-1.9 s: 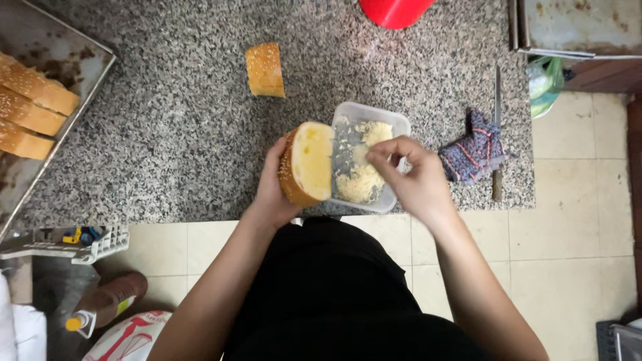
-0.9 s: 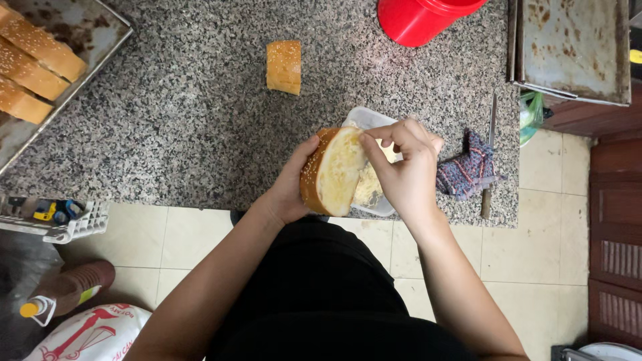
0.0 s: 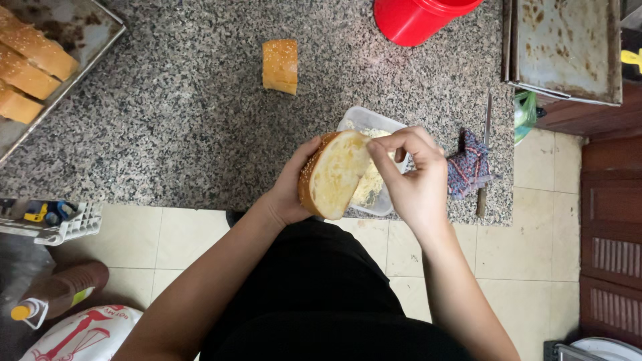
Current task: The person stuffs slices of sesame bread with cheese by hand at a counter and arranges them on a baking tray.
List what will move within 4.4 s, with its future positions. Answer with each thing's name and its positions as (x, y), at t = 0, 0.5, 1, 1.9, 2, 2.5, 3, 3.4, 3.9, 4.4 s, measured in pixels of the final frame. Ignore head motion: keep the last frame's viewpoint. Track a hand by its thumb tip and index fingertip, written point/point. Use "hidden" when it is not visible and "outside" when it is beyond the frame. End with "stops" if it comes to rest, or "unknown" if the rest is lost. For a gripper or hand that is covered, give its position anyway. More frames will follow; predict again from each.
buttered sesame bread slice: (335, 174) (332, 169) (327, 168) (332, 169) (331, 166) (325, 163) (323, 161) (322, 159) (321, 160) (316, 160)
left hand: (317, 138)/(352, 143) (310, 135)/(346, 137) (305, 135)/(343, 137) (311, 135)/(346, 139) (311, 134)/(347, 137) (303, 132)/(340, 134) (297, 131)/(336, 133) (296, 130)/(335, 132) (294, 131)/(333, 132) (291, 133)/(327, 134)
right hand: (371, 146)/(378, 148) (360, 168)/(370, 167) (360, 187)/(368, 184) (359, 175)/(361, 163) (340, 181)/(347, 166) (336, 194)/(333, 176) (335, 195)/(335, 183) (333, 194)/(336, 181) (348, 192)/(338, 184) (339, 190)/(342, 184)

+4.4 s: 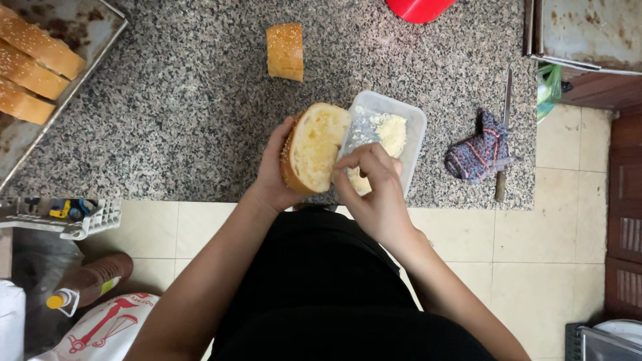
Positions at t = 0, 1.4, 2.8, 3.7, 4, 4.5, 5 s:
buttered sesame bread slice: (315, 147) (248, 159) (375, 179) (387, 188) (359, 177) (310, 161) (307, 160)
left hand: (288, 120)/(325, 119) (221, 131)/(259, 131) (365, 207)/(373, 161) (397, 223)/(412, 160) (364, 176)/(360, 145) (292, 140)/(321, 139) (284, 139)/(314, 135)
right hand: (337, 176)/(340, 170) (326, 170)/(332, 170) (395, 192)/(381, 158) (384, 197)/(385, 154) (379, 176)/(378, 149) (366, 172)/(370, 164) (356, 171)/(358, 166)

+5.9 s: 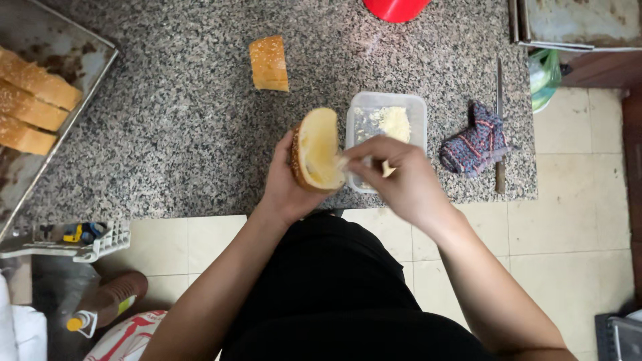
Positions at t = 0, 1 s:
right hand: (351, 165)/(349, 154) (310, 140)/(316, 132)

